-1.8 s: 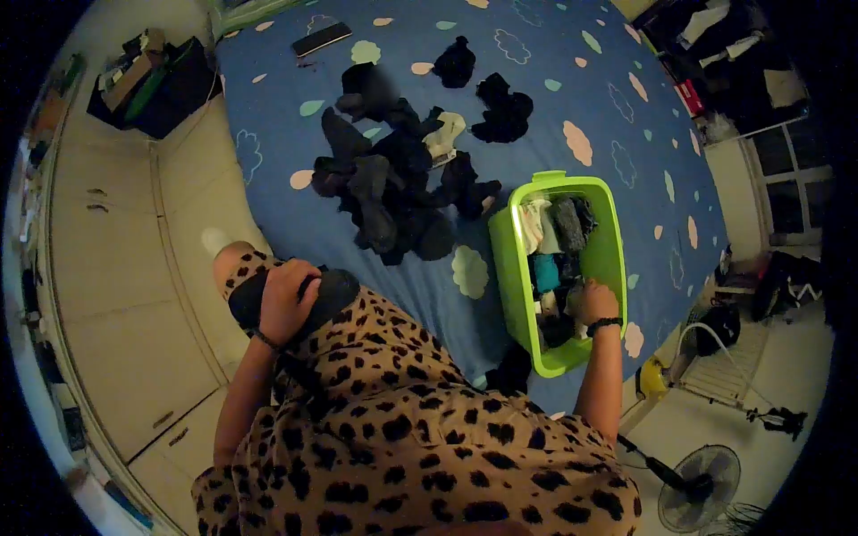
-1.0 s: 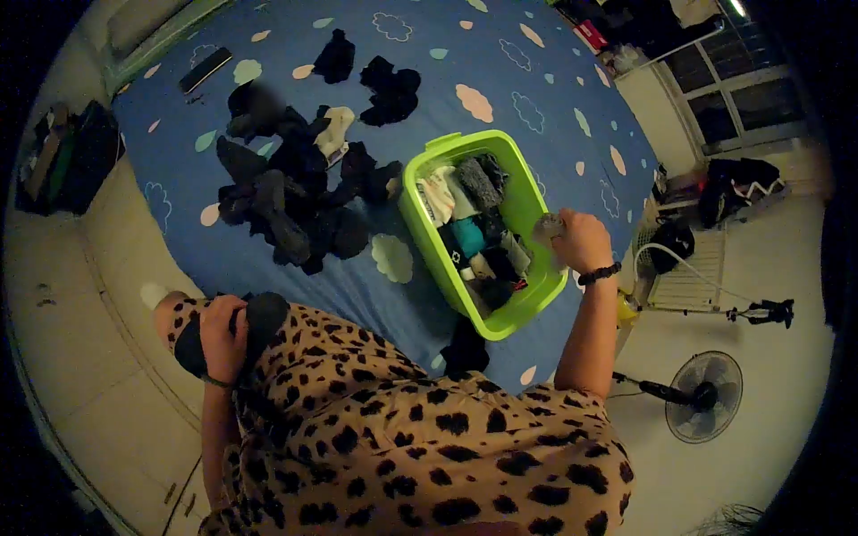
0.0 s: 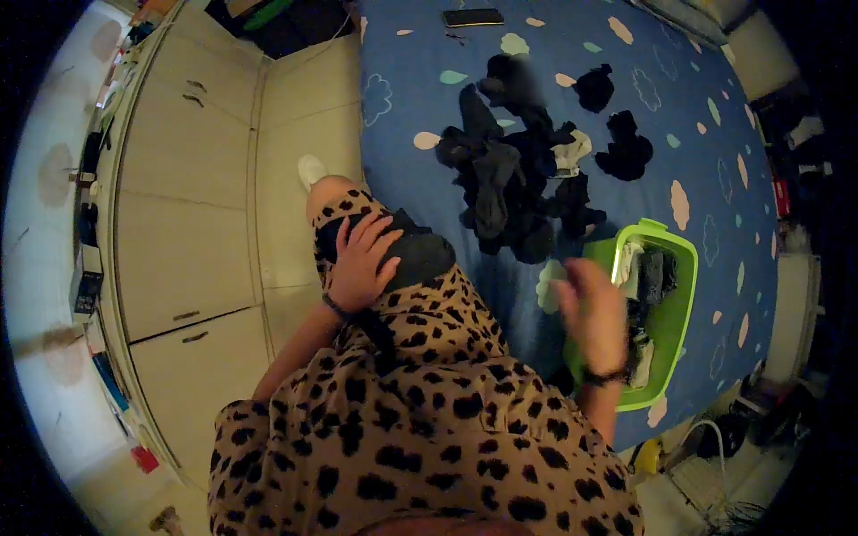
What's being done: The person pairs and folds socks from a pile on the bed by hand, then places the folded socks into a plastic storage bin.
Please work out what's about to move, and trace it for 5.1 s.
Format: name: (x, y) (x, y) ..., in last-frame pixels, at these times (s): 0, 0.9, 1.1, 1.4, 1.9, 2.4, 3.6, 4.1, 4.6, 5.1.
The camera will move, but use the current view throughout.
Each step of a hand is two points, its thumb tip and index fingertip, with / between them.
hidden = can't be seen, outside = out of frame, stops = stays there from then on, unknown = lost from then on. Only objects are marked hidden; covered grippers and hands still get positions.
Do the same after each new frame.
grey sock: (492, 185) (494, 181) (489, 199) (400, 242) (410, 248) (398, 303) (420, 267) stops
charcoal sock: hidden hidden hidden hidden hidden hidden (513, 144) (413, 200) (399, 222) (385, 220)
left hand: (395, 260)/(397, 236) (385, 290)/(387, 253) (394, 264)/(387, 229) (375, 215)/(407, 210) (360, 223)/(360, 228) (348, 298)/(342, 292) (395, 278)/(395, 241) (394, 190)/(406, 184) (349, 211)/(373, 200) (331, 214)/(364, 199)
right hand: (560, 287)/(573, 268) (498, 199)/(510, 195) (493, 184)/(493, 182) (410, 250)/(404, 241) (449, 232)/(446, 234) (442, 289)/(445, 289) (522, 143)/(524, 129) (431, 204)/(429, 188) (440, 211)/(434, 190) (439, 200)/(434, 191)

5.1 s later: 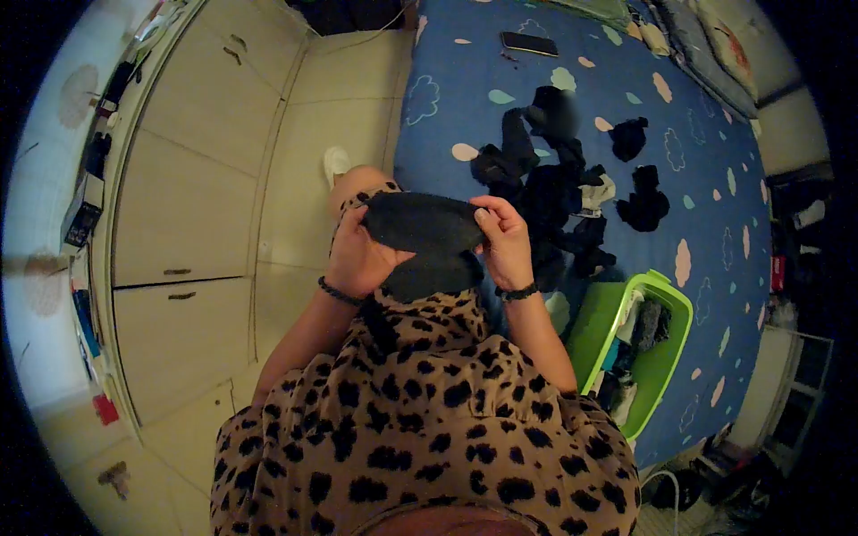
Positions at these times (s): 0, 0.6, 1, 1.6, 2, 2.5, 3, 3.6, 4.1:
grey sock: (430, 277) (424, 276) (480, 257) (560, 224) stops
charcoal sock: (422, 222) (389, 235) (366, 228) (365, 236) (387, 246) (392, 234) (410, 226) (418, 231) (385, 220)
left hand: (371, 203)/(407, 197) (364, 224)/(370, 221) (335, 225)/(332, 213) (335, 223)/(352, 217) (349, 250)/(355, 228) (344, 216)/(351, 220) (378, 209)/(371, 185) (389, 213)/(397, 213) (358, 199)/(365, 181)
right hand: (477, 214)/(474, 204) (443, 262)/(456, 242) (514, 251)/(524, 238) (401, 282)/(390, 237) (418, 239)/(420, 232) (426, 254)/(427, 249) (441, 230)/(428, 226) (447, 233)/(443, 228) (436, 279)/(435, 260)

